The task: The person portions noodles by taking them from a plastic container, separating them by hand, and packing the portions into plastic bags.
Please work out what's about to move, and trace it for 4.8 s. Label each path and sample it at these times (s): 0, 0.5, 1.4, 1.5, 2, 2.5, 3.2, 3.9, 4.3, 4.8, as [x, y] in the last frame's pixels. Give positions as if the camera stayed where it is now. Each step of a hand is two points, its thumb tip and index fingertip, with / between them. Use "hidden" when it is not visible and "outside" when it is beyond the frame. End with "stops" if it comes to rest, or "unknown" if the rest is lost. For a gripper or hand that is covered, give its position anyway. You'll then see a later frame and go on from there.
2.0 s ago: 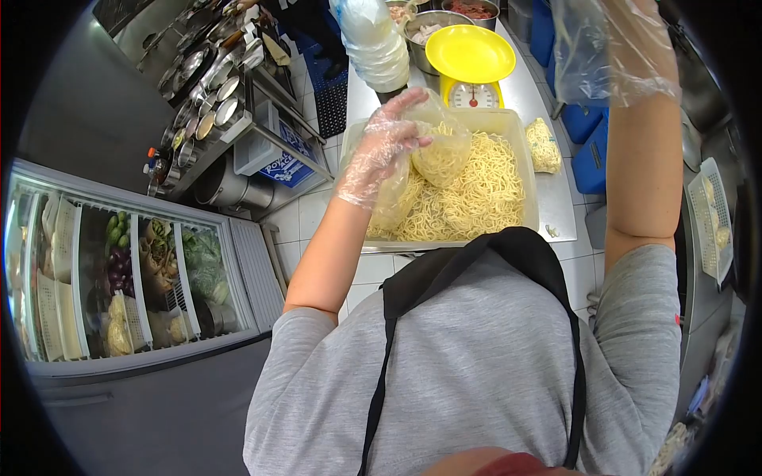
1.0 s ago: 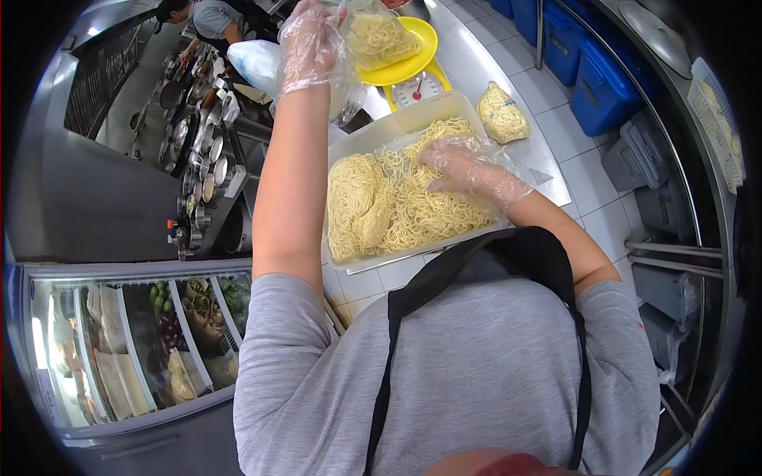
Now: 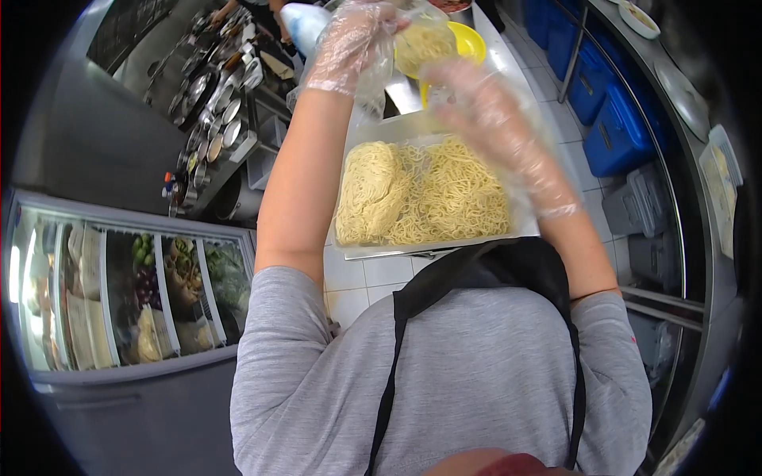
clear plastic bag of noodles: [423, 48] [358, 190] [541, 189] [532, 195] [473, 197] stops
bunch of loose yellow noodles: [462, 194] [462, 194] [462, 194] [462, 194] [462, 194] [447, 187] [432, 166] [431, 160] [434, 165] [410, 175]
left hand: [399, 9]/outside [370, 162]/[386, 123] [357, 181]/[351, 152] [363, 184]/[359, 157] [361, 203]/[336, 174] [391, 204]/[356, 161] [430, 187]/[407, 153] [417, 168]/[408, 135] [434, 179]/[414, 135] [393, 159]/[402, 148]
right hand: [432, 123]/[423, 86] [411, 135]/[395, 94] [561, 151]/[558, 133] [546, 164]/[544, 148] [487, 179]/[486, 145] [461, 206]/[437, 196] [455, 183]/[440, 138] [442, 179]/[444, 148] [437, 185]/[439, 157] [419, 194]/[414, 154]

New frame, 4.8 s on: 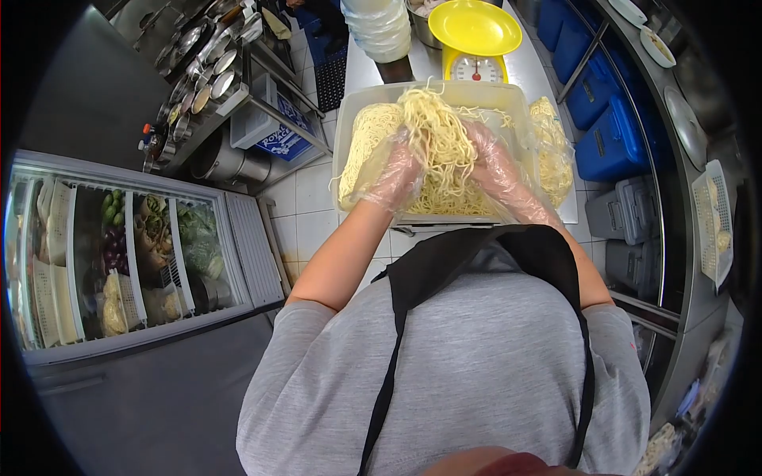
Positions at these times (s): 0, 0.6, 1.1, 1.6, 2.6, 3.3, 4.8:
bunch of loose yellow noodles: [441, 140] [439, 143] [449, 146] [456, 146] [463, 140] [457, 162] [466, 141]
left hand: [423, 121]/[430, 113] [432, 136]/[431, 122] [438, 148]/[436, 157] [433, 137]/[442, 133] [455, 141]/[449, 117] [427, 164]/[426, 142] [454, 148]/[450, 124]
right hand: [449, 161]/[450, 119] [462, 169]/[457, 124] [462, 160]/[458, 120] [476, 147]/[478, 112] [483, 144]/[473, 121] [491, 185]/[486, 179] [486, 160]/[482, 120]

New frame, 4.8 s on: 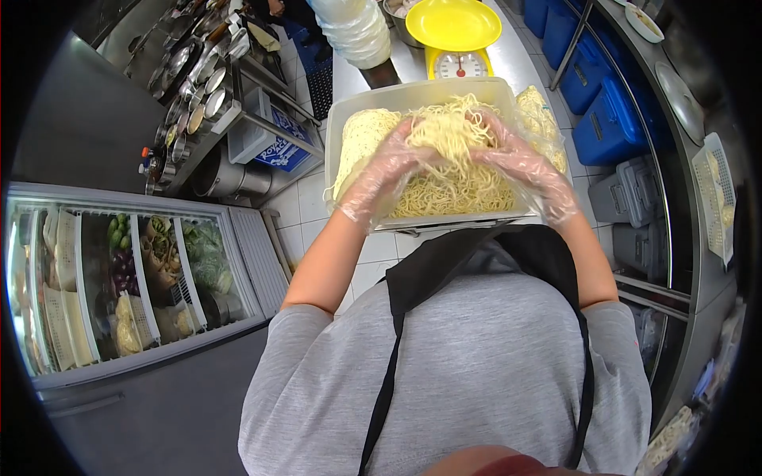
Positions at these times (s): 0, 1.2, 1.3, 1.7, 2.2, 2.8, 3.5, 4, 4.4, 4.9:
bunch of loose yellow noodles: [451, 140] [446, 148] [447, 147] [443, 155] [438, 157] [441, 132] [438, 136] [437, 173] stops
compact block of pale noodles: [363, 145] [363, 145] [363, 145] [363, 145] [363, 145] [363, 145] [363, 145] [373, 157] [369, 154] [388, 152]
left hand: [439, 149]/[434, 125] [427, 155]/[425, 126] [430, 155]/[427, 129] [417, 165]/[414, 127] [432, 136]/[415, 119] [437, 132]/[423, 102] [441, 138]/[433, 108] [375, 140]/[355, 121] [377, 145]/[337, 125] [384, 114]/[378, 110]
right hand: [471, 157]/[464, 117] [455, 155]/[453, 127] [461, 152]/[460, 122] [472, 160]/[457, 127] [446, 137]/[433, 108] [453, 139]/[452, 106] [457, 133]/[452, 103] [430, 139]/[419, 117] [386, 143]/[396, 125] [395, 136]/[415, 97]

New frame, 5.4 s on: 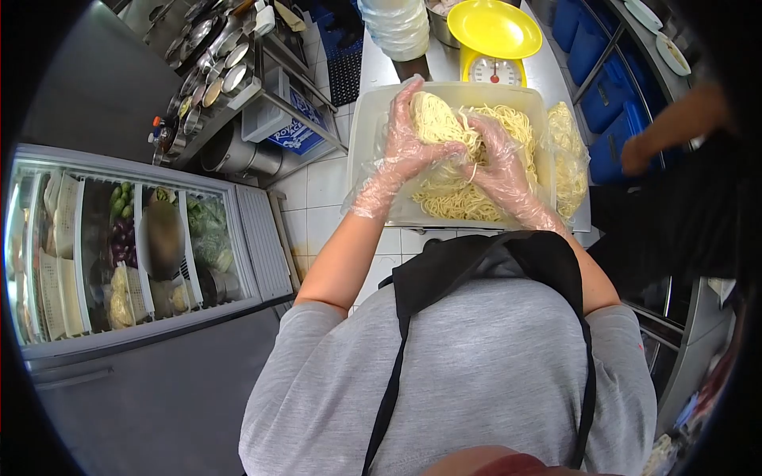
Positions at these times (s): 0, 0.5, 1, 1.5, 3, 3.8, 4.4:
compact block of pale noodles: [443, 133] [452, 132] [443, 135] [447, 137] [427, 157] [439, 141] [431, 151]
left hand: [463, 155]/[418, 84] [454, 152]/[415, 97] [446, 182]/[423, 122] [434, 156]/[402, 116] [417, 194]/[410, 136] [410, 179]/[417, 160] [418, 153]/[417, 140]
right hand: [458, 163]/[465, 120] [484, 151]/[481, 103] [471, 155]/[464, 106] [487, 163]/[483, 122] [462, 190]/[447, 125] [459, 134]/[465, 114] [468, 168]/[451, 145]

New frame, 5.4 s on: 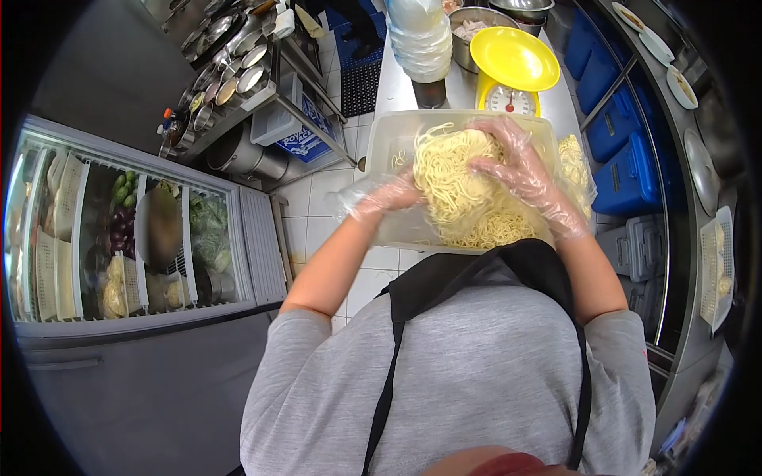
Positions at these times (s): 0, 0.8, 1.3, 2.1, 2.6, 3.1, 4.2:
compact block of pale noodles: [456, 175] [465, 173] [473, 184] [476, 172] [476, 167] [485, 160] [479, 154]
left hand: [441, 210]/[443, 158] [454, 217]/[476, 129] [470, 202]/[478, 156] [478, 190]/[477, 149] [465, 212]/[469, 142] [475, 184]/[469, 143] [479, 189]/[465, 132]
right hand: [472, 169]/[473, 132] [472, 214]/[488, 124] [475, 216]/[478, 146] [479, 180]/[483, 141] [473, 216]/[499, 130] [479, 194]/[495, 137] [472, 193]/[498, 122]

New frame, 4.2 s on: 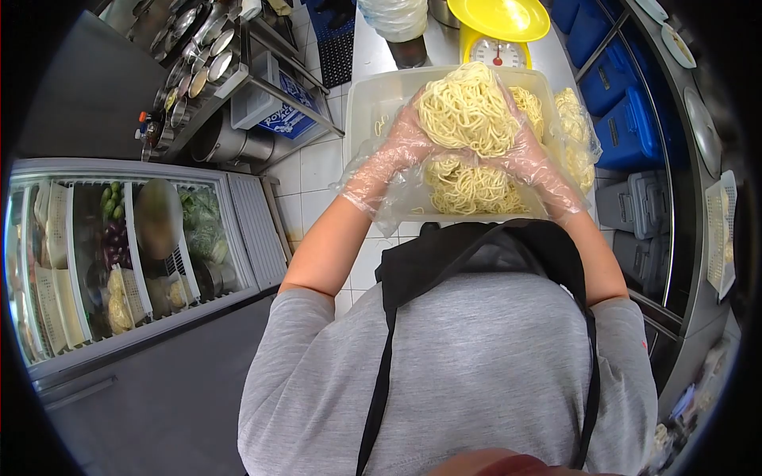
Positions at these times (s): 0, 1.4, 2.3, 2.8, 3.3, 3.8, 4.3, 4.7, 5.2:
compact block of pale noodles: [467, 112] [425, 129] [443, 140] [447, 139] [437, 140] [424, 163] [436, 145] [452, 123] [441, 131]
left hand: [471, 151]/[449, 89] [422, 92]/[410, 90] [451, 164]/[429, 124] [459, 160]/[434, 115] [443, 166]/[414, 112] [418, 180]/[404, 144] [429, 120]/[430, 117] [446, 144]/[414, 94] [442, 145]/[414, 105]
right hand: [463, 156]/[486, 76] [449, 167]/[438, 77] [449, 157]/[435, 116] [451, 156]/[443, 111] [462, 154]/[444, 109] [446, 176]/[419, 125] [439, 155]/[466, 100] [451, 145]/[475, 95] [451, 158]/[467, 93]

